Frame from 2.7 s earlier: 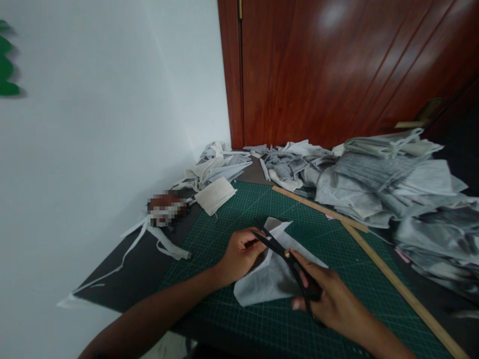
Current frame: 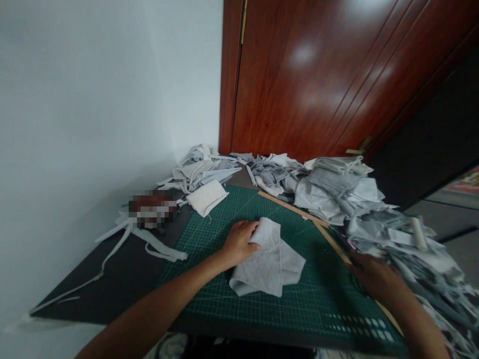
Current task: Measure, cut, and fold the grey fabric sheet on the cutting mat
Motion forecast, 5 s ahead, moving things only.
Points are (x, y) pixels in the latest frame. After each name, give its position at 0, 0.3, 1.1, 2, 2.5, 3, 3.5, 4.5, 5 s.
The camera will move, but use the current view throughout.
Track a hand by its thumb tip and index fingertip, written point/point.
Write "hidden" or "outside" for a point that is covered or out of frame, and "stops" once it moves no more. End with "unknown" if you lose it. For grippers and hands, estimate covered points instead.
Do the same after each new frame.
grey fabric sheet: (268, 260) (259, 250) (255, 252) (264, 260) (268, 251) (275, 252) (275, 264) (276, 265) (274, 259)
left hand: (258, 247)/(261, 226) (245, 225)/(251, 221) (271, 228)/(266, 218) unknown
right hand: (349, 263)/(345, 258) (278, 233)/(277, 234) (280, 219)/(271, 224) (285, 227)/(280, 216) (283, 221)/(282, 227) (293, 219)/(292, 230) (279, 229)/(285, 235) (284, 229)/(286, 231) (286, 229)/(290, 232)

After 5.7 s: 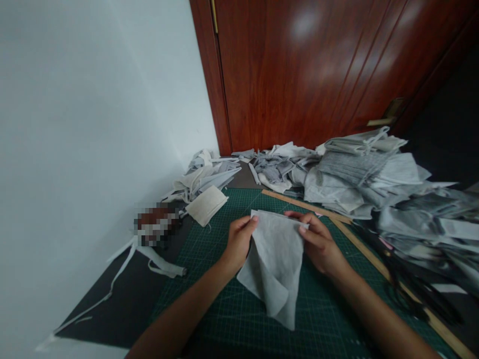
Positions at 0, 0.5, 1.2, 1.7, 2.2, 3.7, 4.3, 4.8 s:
grey fabric sheet: (275, 261) (270, 255) (268, 256) (279, 259) (276, 260) (269, 226) (271, 244) (272, 250)
left hand: (261, 217)/(259, 230) (258, 217)/(257, 221) (256, 214)/(252, 207) (259, 216)/(253, 223) (253, 212)/(247, 224) (270, 250)/(278, 237) (281, 274)/(284, 258) (290, 267)/(272, 228)
right hand: (298, 227)/(302, 231) (293, 223)/(300, 223) (285, 228)/(278, 230) (295, 219)/(290, 225) (283, 230)/(281, 224) (276, 260)/(269, 264) (287, 250)/(290, 255) (277, 250)/(271, 232)

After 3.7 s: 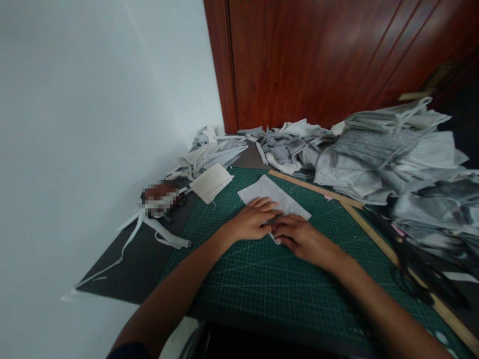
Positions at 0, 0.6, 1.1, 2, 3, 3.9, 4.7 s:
grey fabric sheet: (274, 205) (274, 223) (276, 229) (286, 246) (281, 238) stops
left hand: (272, 229)/(281, 217) (283, 251)/(287, 237) (292, 246)/(276, 208) (302, 280)/(294, 227) (290, 268)/(284, 219) (292, 240)/(292, 219) (296, 268)/(297, 225)
right hand: (279, 238)/(272, 242) (291, 230)/(293, 235) (280, 229)/(275, 212) (303, 188)/(294, 197) (294, 247)/(293, 250) (273, 272)/(273, 267) (322, 260)/(302, 252)

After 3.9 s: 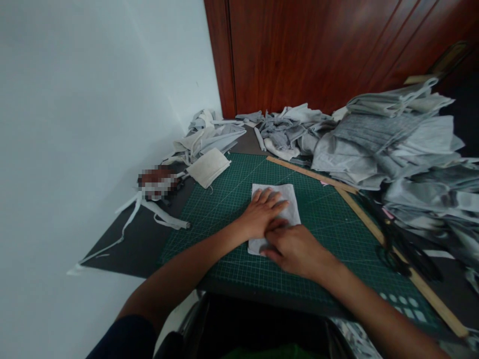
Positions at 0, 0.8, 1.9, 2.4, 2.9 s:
grey fabric sheet: (275, 219) (275, 219) (274, 210) (291, 215) (292, 215)
left hand: (286, 222)/(287, 203) (288, 247)/(291, 209) (279, 218)/(281, 209) (294, 279)/(302, 224) (292, 286)/(299, 226)
right hand: (266, 250)/(266, 246) (312, 239)/(294, 233) (296, 209)/(297, 218) (308, 199)/(310, 210) (304, 201)/(311, 204)

